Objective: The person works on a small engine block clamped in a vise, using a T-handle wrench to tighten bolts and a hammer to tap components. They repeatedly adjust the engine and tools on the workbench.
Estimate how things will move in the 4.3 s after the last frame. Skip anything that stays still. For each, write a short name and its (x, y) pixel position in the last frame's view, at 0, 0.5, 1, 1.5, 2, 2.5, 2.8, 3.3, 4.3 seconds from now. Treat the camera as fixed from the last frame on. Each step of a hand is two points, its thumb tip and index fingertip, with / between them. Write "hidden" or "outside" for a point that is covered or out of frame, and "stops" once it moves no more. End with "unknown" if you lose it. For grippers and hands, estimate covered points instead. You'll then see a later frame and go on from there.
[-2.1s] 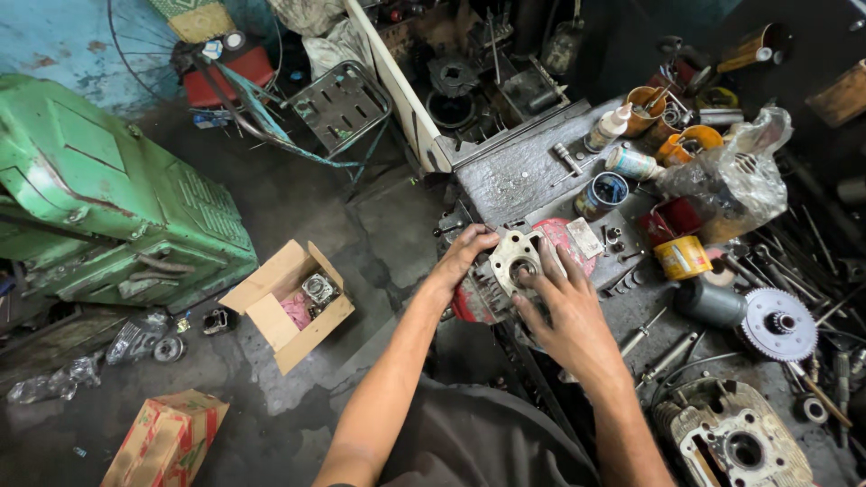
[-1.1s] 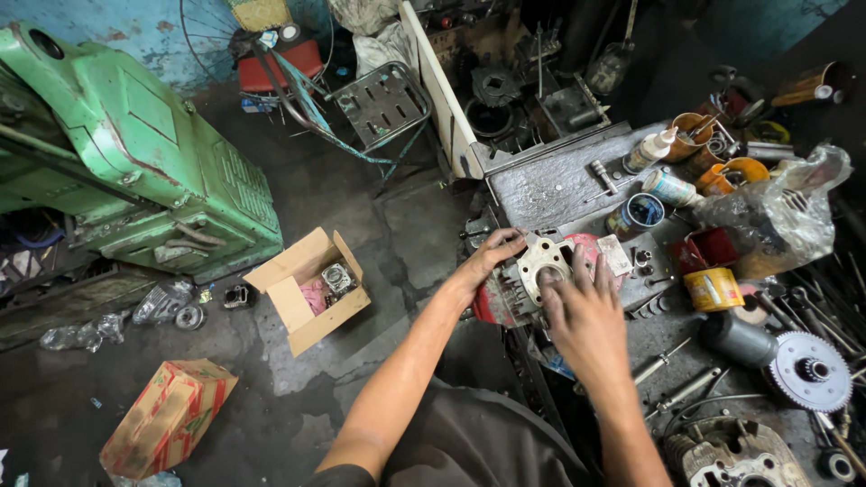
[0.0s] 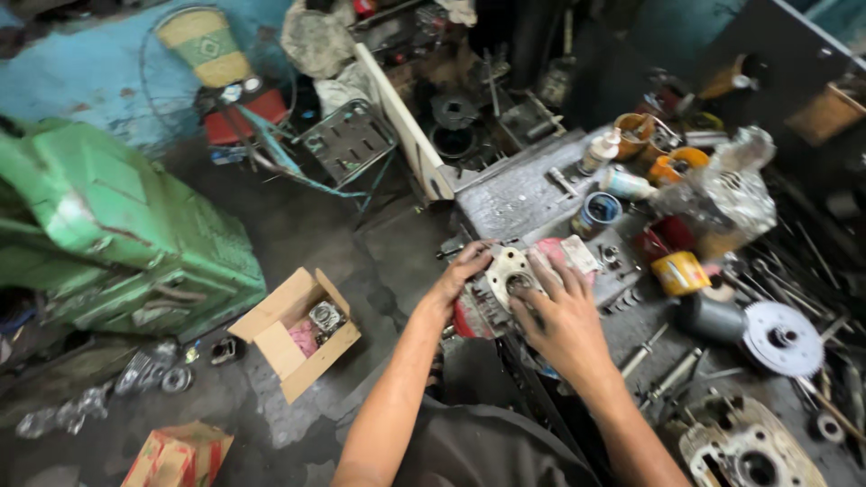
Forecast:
left hand: (489, 254)/(499, 244) (481, 252)/(492, 248) (432, 238)/(467, 245) (420, 415)/(409, 429) (442, 414)/(433, 424) (484, 387)/(478, 369) (403, 466)/(399, 473) (418, 482)/(414, 484) (412, 391)/(409, 386)
right hand: (513, 305)/(519, 290) (510, 295)/(514, 275) (626, 317)/(611, 300) (617, 291)/(624, 277) (556, 420)/(551, 402) (587, 407)/(571, 392) (578, 379)/(566, 362) (557, 323)/(551, 303) (517, 295)/(510, 234)

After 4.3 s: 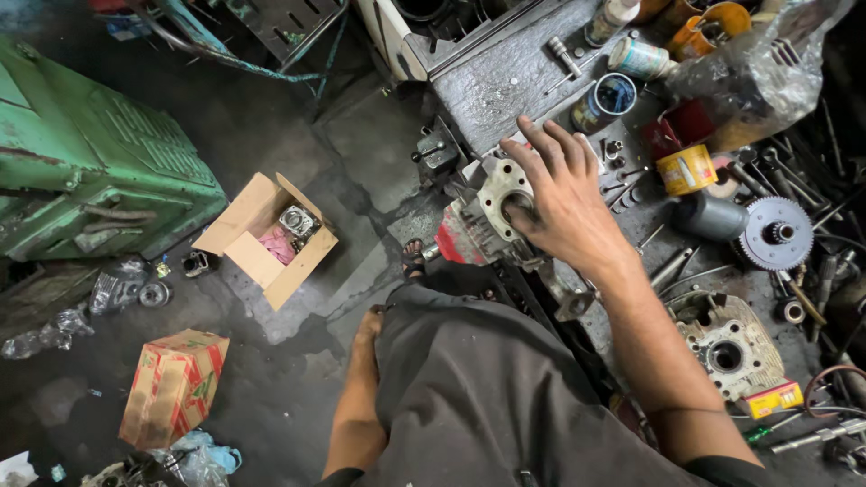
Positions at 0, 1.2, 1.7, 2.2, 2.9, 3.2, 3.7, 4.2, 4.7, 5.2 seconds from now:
yellow-handled scraper: (804, 300) (804, 300) (804, 300) (804, 300) (804, 300) (804, 300) (804, 300) (804, 300) (826, 313) (795, 371)
left hand: (397, 298)/(393, 292) (402, 264)/(399, 266) (424, 254)/(428, 237) (432, 256)/(444, 237) (475, 315)/(472, 328) (525, 315)/(515, 320) (573, 312)/(566, 303) (536, 337)/(535, 319) (511, 330)/(505, 319) (439, 344)/(430, 345)
right hand: (512, 212)/(508, 140) (506, 257)/(518, 205) (454, 250)/(504, 201) (514, 280)/(548, 253) (722, 448)/(740, 431) (772, 485)/(782, 470) (799, 458)/(821, 449) (834, 379)/(864, 370) (827, 325)/(837, 323) (738, 367)/(732, 355)

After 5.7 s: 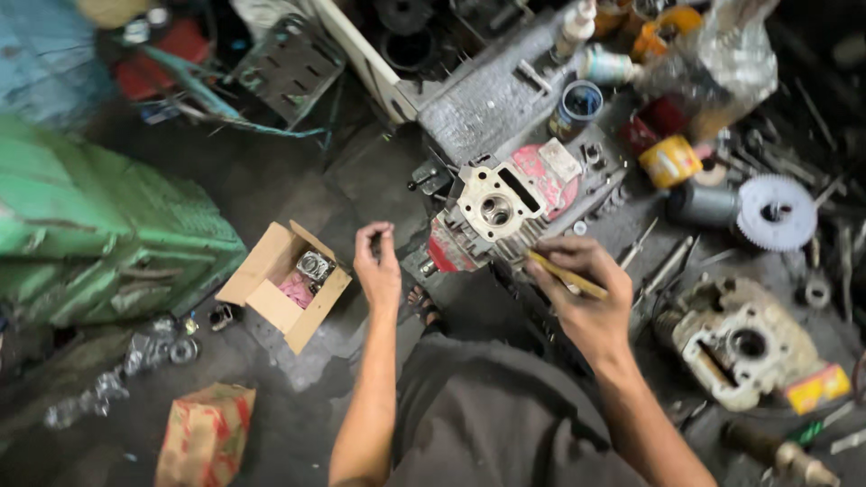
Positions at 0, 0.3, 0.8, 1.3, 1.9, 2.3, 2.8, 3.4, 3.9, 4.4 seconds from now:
yellow-handled scraper: (568, 276) (537, 253) (527, 252) (534, 250) (548, 239) (537, 258) (539, 249) (572, 241) (556, 255) (572, 239)
left hand: (388, 229)/(387, 225) (442, 214)/(441, 190) (463, 236)/(451, 202) (461, 231)/(446, 205) (462, 229)/(448, 201) (464, 229)/(448, 201) stops
right hand: (534, 265)/(560, 266) (519, 235)/(540, 253) (508, 237)/(533, 256) (511, 233)/(527, 237) (514, 230)/(536, 239) (509, 238)/(523, 247) (511, 224)/(527, 231) (537, 227)/(555, 240) (525, 232)/(545, 249) (528, 236)/(552, 247)

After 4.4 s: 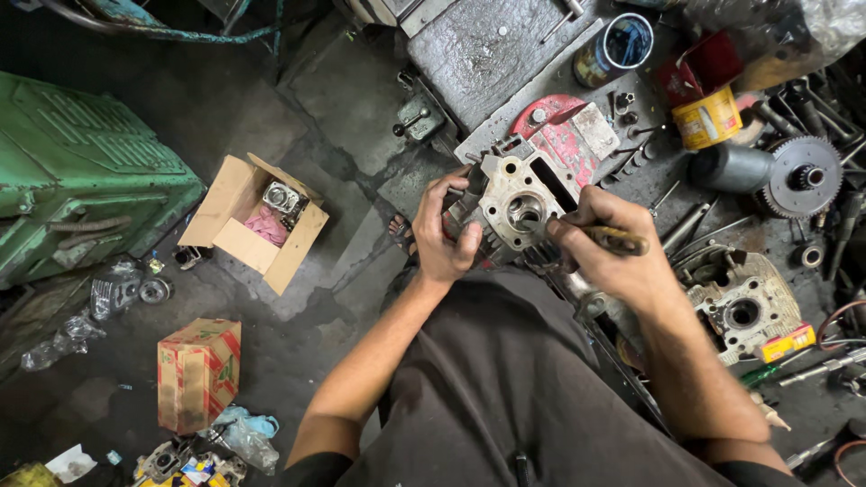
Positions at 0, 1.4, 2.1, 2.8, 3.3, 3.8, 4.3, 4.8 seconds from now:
yellow-handled scraper: (609, 239) (538, 212) (526, 217) hidden hidden (553, 214) (602, 205) (650, 196)
left hand: (478, 221)/(460, 180) (478, 217)/(460, 179) (478, 217)/(460, 180) (483, 215)/(462, 181) (481, 218)/(461, 181) (478, 222)/(461, 184) (479, 218)/(459, 183) (510, 213)/(493, 133)
right hand: (554, 225)/(582, 242) (657, 167)/(612, 221) (609, 129)/(605, 190) (582, 146)/(580, 212) (565, 125)/(585, 183) (645, 255)/(642, 242) (574, 260)/(593, 251) (748, 227)/(737, 243)

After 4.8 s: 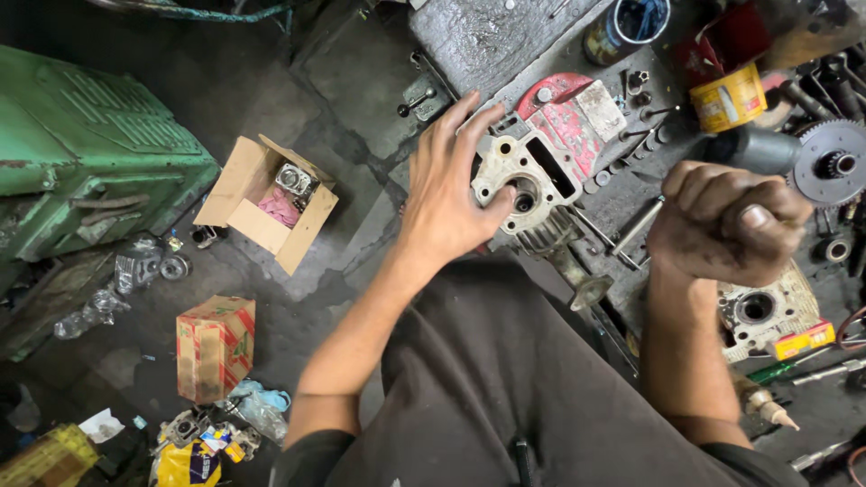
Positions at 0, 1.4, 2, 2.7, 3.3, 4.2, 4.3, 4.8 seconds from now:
yellow-handled scraper: (649, 177) (661, 171) (630, 189) stops
steel T-handle wrench: hidden (678, 182) (646, 213) (548, 167) (477, 303) (472, 309) (492, 322) (740, 440)
left hand: (508, 195)/(490, 111) (386, 216)/(374, 215) (367, 250)/(370, 227) (521, 232)/(535, 158) (433, 299)/(477, 285) (445, 307)/(478, 298) (457, 312)/(493, 308) (658, 392)/(713, 398)
right hand: (756, 212)/(745, 231) (620, 203)/(646, 174) (619, 229)/(652, 226) (669, 293)/(740, 288) (502, 308)/(502, 311) (474, 312)/(473, 304) (481, 320)/(485, 312) (730, 438)/(701, 421)

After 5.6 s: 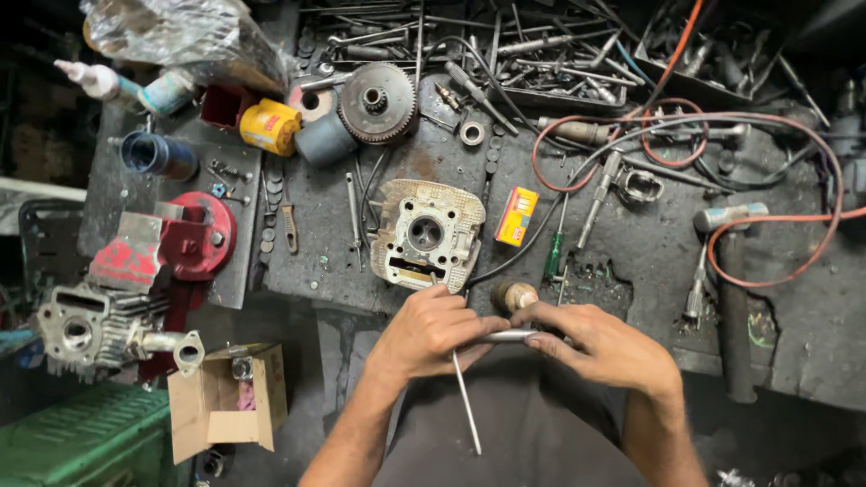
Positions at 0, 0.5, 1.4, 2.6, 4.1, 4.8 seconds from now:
steel T-handle wrench: (498, 337) (486, 306) (506, 258) (515, 225) (507, 264) (493, 307)
long steel punch: (598, 199) (598, 199) (594, 189) (689, 354) (594, 224) (589, 261)
left hand: (485, 344)/(502, 322) (489, 322)/(484, 305) (502, 273)/(500, 250) (503, 242)/(501, 218) (508, 276)/(502, 255) (492, 322)/(490, 301)
right hand: (533, 344)/(519, 320) (520, 308)/(510, 290) (577, 217)/(594, 218) (632, 316)/(640, 300) (600, 234)/(614, 211) (525, 320)/(518, 306)

